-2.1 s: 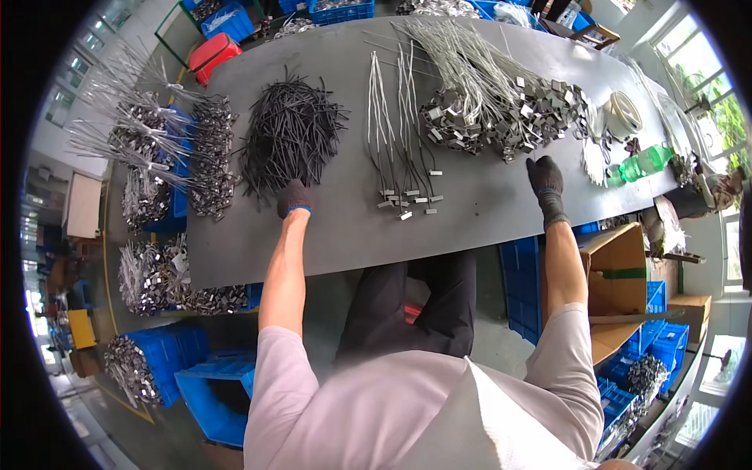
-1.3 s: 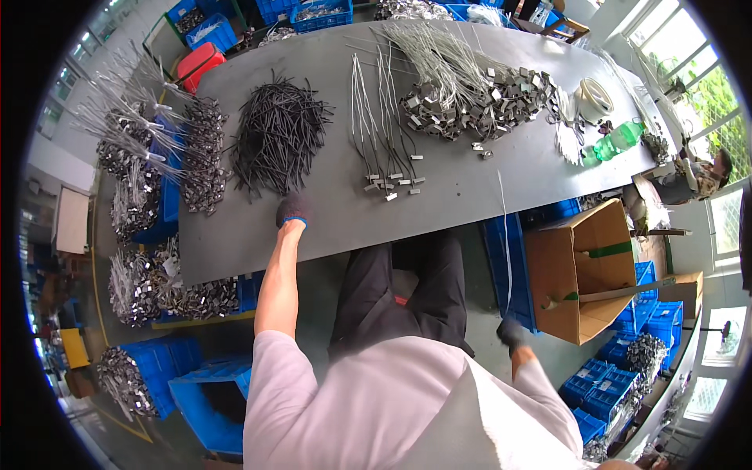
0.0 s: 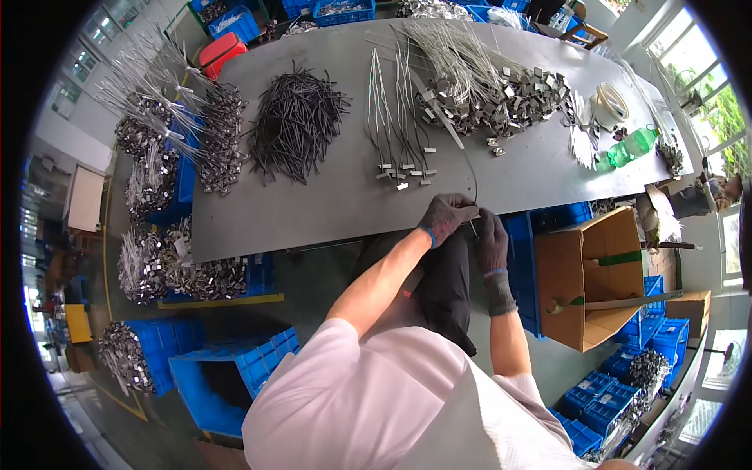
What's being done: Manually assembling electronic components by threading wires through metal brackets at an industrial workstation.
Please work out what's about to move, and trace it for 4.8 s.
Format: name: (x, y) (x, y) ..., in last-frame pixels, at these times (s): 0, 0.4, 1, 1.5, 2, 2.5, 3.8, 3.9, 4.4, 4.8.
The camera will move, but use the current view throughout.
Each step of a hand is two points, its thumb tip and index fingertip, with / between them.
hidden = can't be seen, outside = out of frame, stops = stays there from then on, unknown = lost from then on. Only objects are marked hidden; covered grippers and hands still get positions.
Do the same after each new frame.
white wire with metal bracket: (456, 139) (386, 114) (389, 113) hidden hidden hidden hidden hidden hidden hidden
white wire with metal bracket: hidden hidden hidden hidden (527, 129) (509, 245) (418, 177) (422, 174) (401, 108) (398, 104)
black sleeve tube: (472, 176) (421, 159) hidden hidden hidden hidden hidden hidden hidden hidden
black sleeve tube: hidden hidden hidden hidden hidden hidden (341, 95) (346, 93) (423, 157) hidden
left hand: (476, 209)/(476, 207) (440, 185)/(445, 186) (410, 153)/(410, 163) (317, 171)/(307, 175) (332, 176)/(331, 182) (406, 170)/(407, 170) (373, 126)/(384, 125) (386, 131)/(396, 132) (434, 185)/(441, 192) (410, 153)/(406, 165)
right hand: (480, 225)/(481, 212) (447, 201)/(445, 177) (488, 158)/(500, 152) (495, 145)/(510, 151) (499, 171)/(500, 169) (491, 332)/(490, 329) (465, 254)/(465, 253) (462, 253)/(462, 251) (435, 197)/(438, 185) (491, 143)/(504, 141)

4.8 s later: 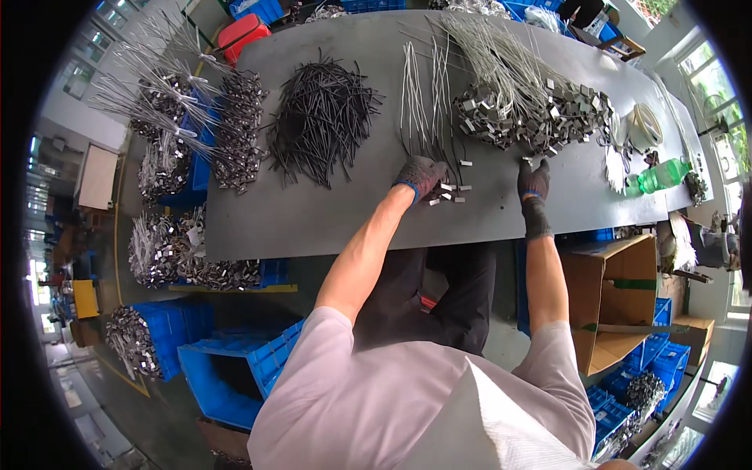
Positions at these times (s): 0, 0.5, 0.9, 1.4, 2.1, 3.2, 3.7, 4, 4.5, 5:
white wire with metal bracket: hidden hidden (553, 161) (517, 233) (491, 261) hidden hidden hidden hidden hidden
white wire with metal bracket: hidden hidden hidden hidden hidden hidden (560, 156) (527, 271) (472, 205) (490, 229)
left hand: (445, 167)/(439, 179) (351, 167)/(340, 165) (352, 177)/(349, 181) (452, 192)/(454, 192) (482, 193)/(478, 201) (388, 153)/(379, 158) (359, 144)/(350, 143) (399, 156)/(395, 159) (452, 181)/(453, 179) (462, 157)/(462, 160)
right hand: (526, 159)/(539, 157) (522, 154)/(527, 156) (528, 221)/(523, 217) (500, 337)/(498, 335) (500, 335)/(500, 333) (535, 142)/(543, 144) (530, 252)/(533, 245) (506, 363)/(504, 362) (500, 305)/(498, 302) (503, 321)/(503, 317)

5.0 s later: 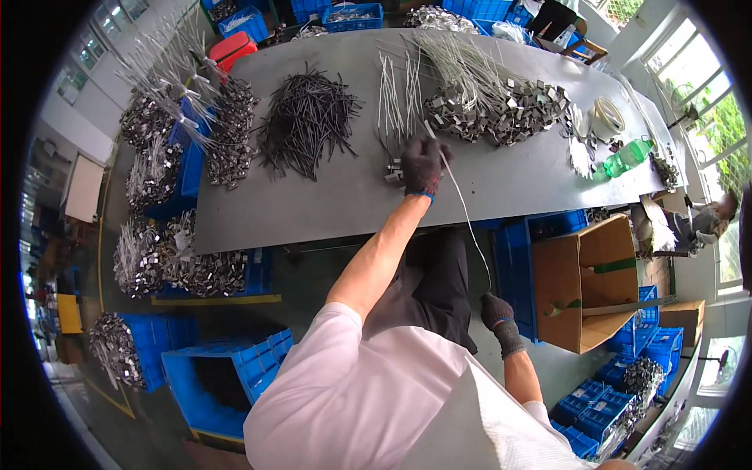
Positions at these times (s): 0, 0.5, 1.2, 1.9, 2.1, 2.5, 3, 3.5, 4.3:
white wire with metal bracket: (464, 208) (436, 139) (396, 116) hidden hidden hidden hidden hidden hidden
white wire with metal bracket: hidden hidden hidden hidden hidden hidden (499, 169) (467, 208) (460, 225)
black sleeve tube: (411, 127) (461, 183) hidden hidden hidden hidden hidden hidden hidden
black sleeve tube: hidden hidden hidden hidden (342, 146) (356, 158) (360, 151) (371, 142) (397, 124)
left hand: (433, 138)/(434, 141) (476, 211)/(474, 214) (420, 169)/(415, 175) (357, 154)/(345, 151) (360, 163)/(351, 162) (361, 173)/(357, 176) (360, 168)/(352, 164) (433, 174)/(434, 176) (428, 147)/(430, 154)
right hand: (486, 305)/(486, 302) (483, 245)/(484, 239) (478, 162)/(489, 151) (493, 149)/(501, 140) (495, 152)/(505, 146) (490, 147)/(497, 141) (494, 255)/(494, 249) (485, 307)/(481, 304) (488, 319)/(487, 319)

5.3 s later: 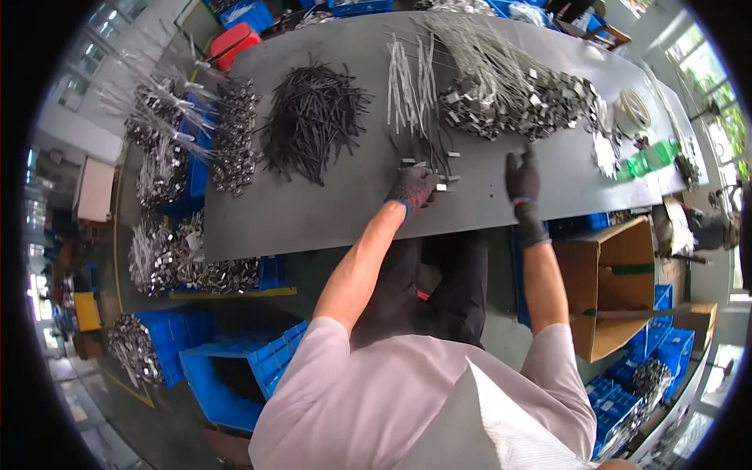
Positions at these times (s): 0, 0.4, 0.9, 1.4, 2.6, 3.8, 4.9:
white wire with metal bracket: hidden hidden hidden (532, 233) (481, 242) hidden hidden
black sleeve tube: hidden hidden hidden (373, 171) (439, 143) hidden hidden
left hand: (436, 178)/(434, 186) (350, 152)/(343, 157) (347, 158)/(339, 157) (384, 173)/(385, 176) (451, 160)/(453, 162) (357, 142)/(347, 145) (354, 158)/(353, 162)
right hand: (509, 156)/(519, 144) (512, 130)/(515, 129) (519, 121)/(518, 126) (519, 325)/(520, 323) (507, 320)/(507, 319) (511, 120)/(516, 112) (500, 349)/(498, 348)

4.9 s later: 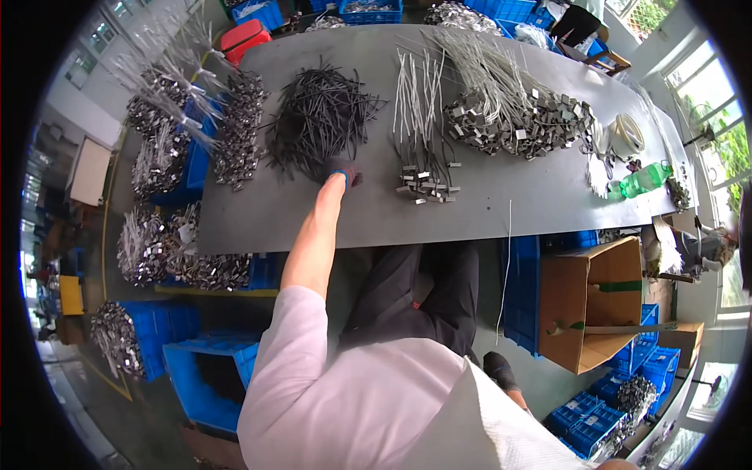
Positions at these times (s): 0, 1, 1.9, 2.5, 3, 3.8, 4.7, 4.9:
white wire with metal bracket: (506, 270) (479, 245) hidden hidden hidden hidden hidden hidden
white wire with metal bracket: hidden hidden hidden (513, 123) (515, 225) (446, 185) (469, 127) (447, 120)
black sleeve tube: hidden hidden hidden hidden (362, 170) hidden (474, 194) (453, 167)
left hand: (358, 162)/(356, 166) (464, 183)/(461, 188) (434, 171)/(428, 174) (366, 163)/(363, 162) (373, 185)/(372, 187) (460, 167)/(459, 166) (481, 233)/(478, 233) (458, 197)/(452, 204)
right hand: (487, 360)/(485, 359) (490, 326)/(488, 324) (511, 170)/(531, 159) (507, 175)/(509, 183) (509, 325)/(511, 323) (486, 296)/(485, 294) (486, 227)/(497, 212) (481, 186)/(496, 170)

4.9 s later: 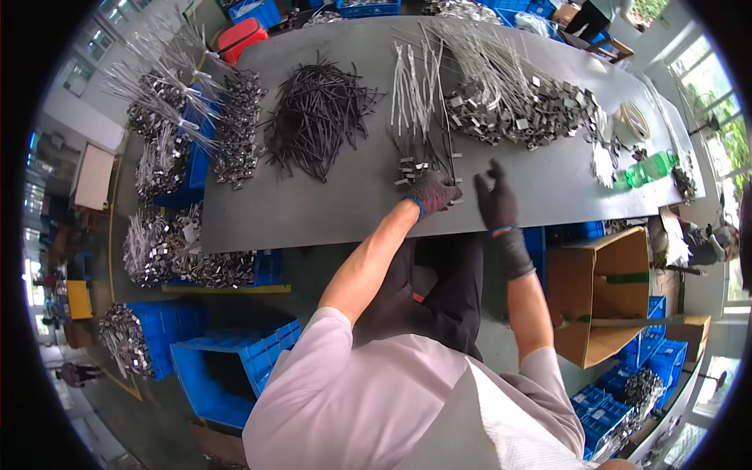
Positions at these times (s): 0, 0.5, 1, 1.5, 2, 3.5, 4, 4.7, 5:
white wire with metal bracket: hidden hidden (520, 213) (463, 198) (470, 235) hidden hidden hidden hidden
white wire with metal bracket: hidden hidden hidden hidden hidden hidden (529, 149) (482, 195) (453, 182)
black sleeve tube: hidden hidden (297, 201) (297, 201) (297, 201) (297, 201) (309, 189) hidden hidden
left hand: (457, 190)/(451, 196) (328, 169)/(319, 170) (336, 174)/(339, 180) (449, 168)/(451, 169) (443, 153)/(444, 159) (345, 180)/(343, 178) (300, 203)/(295, 199) (409, 171)/(412, 174) (462, 170)/(464, 176)
right hand: (480, 178)/(495, 161) (518, 150)/(524, 143) (510, 313)/(509, 309) (493, 305)/(488, 300) (495, 320)/(492, 313) (501, 135)/(504, 134) (532, 223)/(531, 218) (490, 301)/(487, 300) (485, 292)/(483, 289)

